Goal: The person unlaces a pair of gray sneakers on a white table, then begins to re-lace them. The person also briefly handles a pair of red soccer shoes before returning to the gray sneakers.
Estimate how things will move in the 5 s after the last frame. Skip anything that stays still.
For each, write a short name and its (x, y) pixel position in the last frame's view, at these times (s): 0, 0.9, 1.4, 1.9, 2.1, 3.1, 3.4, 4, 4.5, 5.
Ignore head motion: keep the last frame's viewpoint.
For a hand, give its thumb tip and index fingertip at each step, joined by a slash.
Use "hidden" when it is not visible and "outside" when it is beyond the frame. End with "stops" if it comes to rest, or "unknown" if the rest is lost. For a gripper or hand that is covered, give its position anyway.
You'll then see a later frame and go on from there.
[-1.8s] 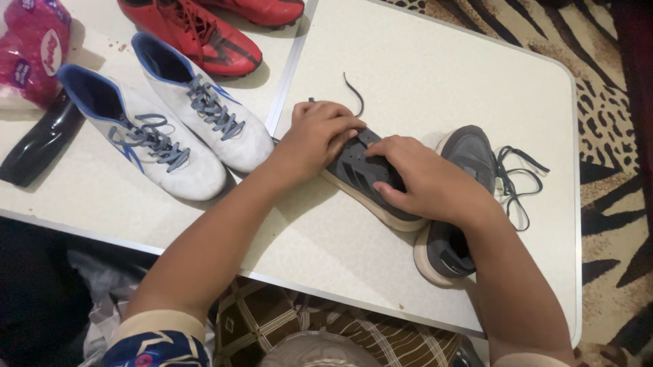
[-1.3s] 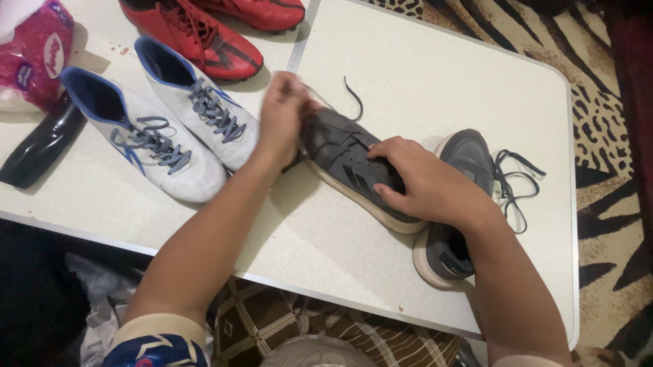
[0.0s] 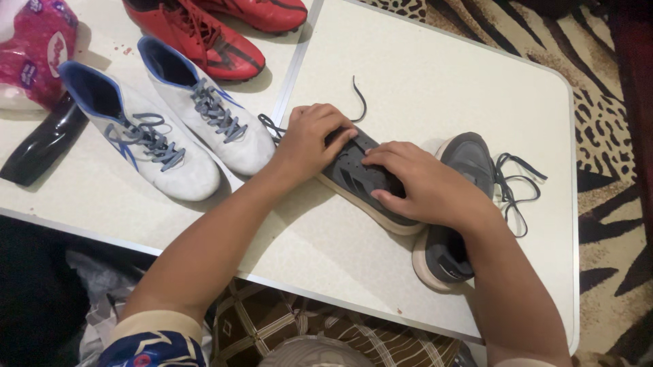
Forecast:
gray sneaker: (365, 175) (365, 175) (367, 173) (370, 176) (373, 176) (375, 169) stops
dark gray shoelace: (353, 122) (331, 111) (347, 131) (346, 126) (357, 134) (383, 140) (373, 128) (368, 135) (396, 123) (375, 131)
left hand: (353, 135)/(348, 132) (322, 117)/(322, 98) (347, 144)/(339, 139) (344, 107)/(344, 120) (343, 117)/(356, 105) (343, 122)/(333, 120) (333, 108)/(325, 104) (357, 134)/(352, 135) (321, 93)/(317, 101) (349, 137)/(356, 123)
right hand: (377, 197)/(366, 161) (378, 194)/(369, 160) (376, 192)/(371, 156) (376, 192)/(372, 155) (379, 194)/(361, 154) (411, 131)/(417, 126) (406, 138)/(410, 128) (398, 155)/(392, 142) (465, 106)/(482, 74) (393, 172)/(380, 146)

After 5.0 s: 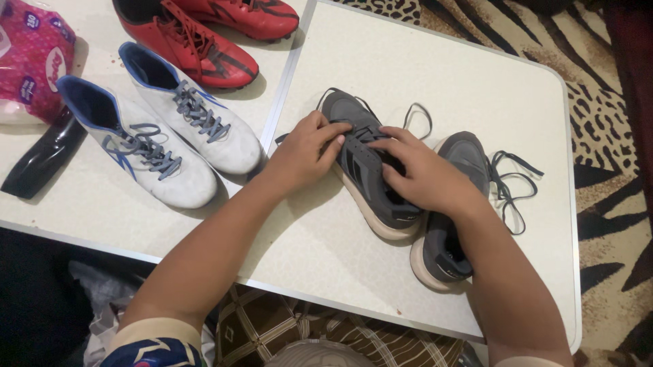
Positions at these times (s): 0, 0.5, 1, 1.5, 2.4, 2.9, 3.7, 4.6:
gray sneaker: (371, 166) (373, 166) (373, 167) (368, 169) (365, 168) (361, 165) stops
dark gray shoelace: (369, 133) (369, 133) (364, 135) (355, 139) (353, 140) (352, 142) (346, 142) (351, 142)
left hand: (342, 140)/(349, 126) (341, 142)/(348, 129) (346, 149)/(352, 133) (334, 149)/(339, 139) (345, 152)/(339, 146) (347, 153)/(335, 147) (337, 145)/(323, 144) (343, 147)/(326, 152)
right hand: (387, 174)/(374, 149) (392, 160)/(410, 152) (377, 167)/(388, 134) (377, 182)/(378, 163) (370, 191)/(374, 170) (364, 205)/(366, 178) (384, 175)/(372, 134) (403, 173)/(368, 137)

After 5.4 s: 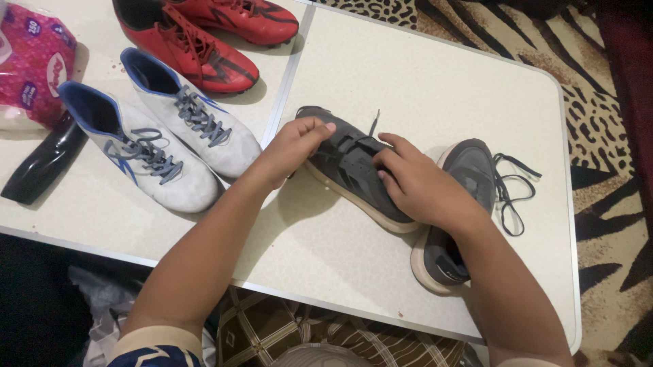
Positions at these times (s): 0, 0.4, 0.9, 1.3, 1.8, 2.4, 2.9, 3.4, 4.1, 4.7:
gray sneaker: (360, 169) (363, 170) (362, 160) (364, 154) stops
dark gray shoelace: (345, 142) (336, 136) (346, 132) (353, 128) (335, 116) (345, 131) (348, 146) (322, 114) (342, 125) (330, 138)
left hand: (331, 127)/(330, 141) (319, 119)/(328, 116) (326, 147)/(334, 144) (340, 151)/(342, 137) (324, 119)/(326, 126) (352, 162)/(341, 144) (351, 150)/(347, 148) (299, 107)/(310, 103) (338, 150)/(335, 142) (321, 125)/(312, 107)
right hand: (381, 176)/(376, 164) (384, 172)/(380, 160) (392, 162)/(394, 148) (383, 160)/(391, 149) (377, 169)/(390, 155) (382, 174)/(388, 157) (377, 194)/(378, 180) (377, 187)/(380, 171) (382, 174)/(389, 162) (383, 170)/(391, 155)

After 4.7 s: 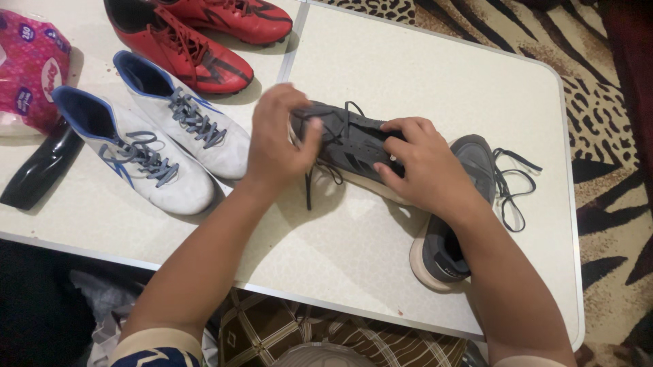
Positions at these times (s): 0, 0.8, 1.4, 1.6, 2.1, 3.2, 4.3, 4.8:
dark gray shoelace: (324, 138) (316, 155) (311, 142) (292, 129) (312, 121) (308, 165) stops
left hand: (315, 125)/(305, 107) (303, 118)/(290, 111) (284, 105)/(284, 108) (242, 74)/(245, 83) (332, 156)/(337, 140) (304, 121)/(302, 117) (335, 149)/(332, 143) (300, 127)/(301, 108)

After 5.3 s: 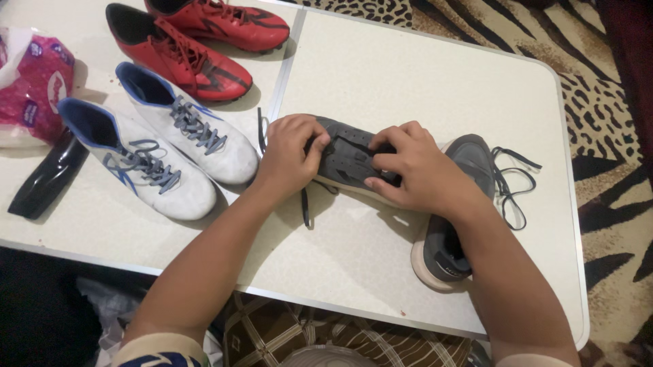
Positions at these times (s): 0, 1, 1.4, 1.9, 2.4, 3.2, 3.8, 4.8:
gray sneaker: (357, 159) (357, 162) (361, 162) (361, 162) (370, 160) (351, 167) (316, 174) (317, 196)
dark gray shoelace: (309, 178) (383, 151) (399, 168) (363, 203) (341, 205) (375, 181) (406, 158) (367, 164)
left hand: (325, 137)/(321, 138) (325, 140)/(321, 140) (335, 148)/(330, 139) (332, 150)/(322, 150) (332, 169)/(327, 163) (339, 175)/(343, 124) (287, 158)/(305, 138) (329, 153)/(330, 142)
right hand: (372, 189)/(377, 173) (428, 114)/(418, 132) (500, 98)/(522, 68) (384, 156)/(380, 138) (394, 153)/(401, 137) (380, 173)/(367, 125) (509, 101)/(509, 75) (366, 181)/(358, 165)

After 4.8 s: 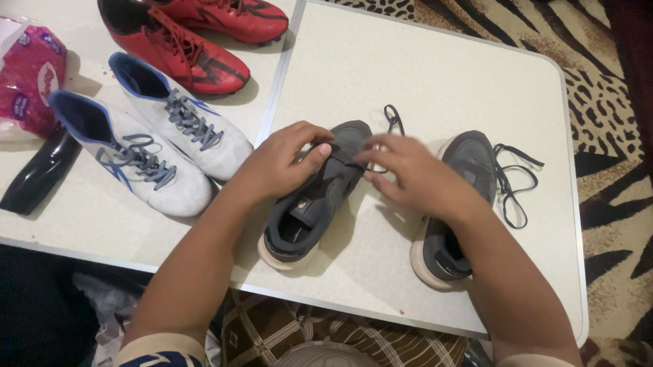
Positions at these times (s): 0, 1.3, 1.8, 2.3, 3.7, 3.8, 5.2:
gray sneaker: (315, 194) (330, 206) (339, 200) (338, 200) (337, 204) (337, 204) (346, 202)
left hand: (328, 150)/(329, 138) (346, 198)/(349, 183) (326, 199)/(348, 195) (341, 199)/(351, 195) (349, 155)/(352, 154) (353, 157)/(354, 154) (350, 157)/(348, 148)
right hand: (366, 179)/(358, 162) (365, 178)/(372, 175) (369, 162)/(364, 150) (370, 164)/(368, 156) (366, 163)/(371, 163) (371, 165)/(373, 160) (369, 157)/(376, 153)

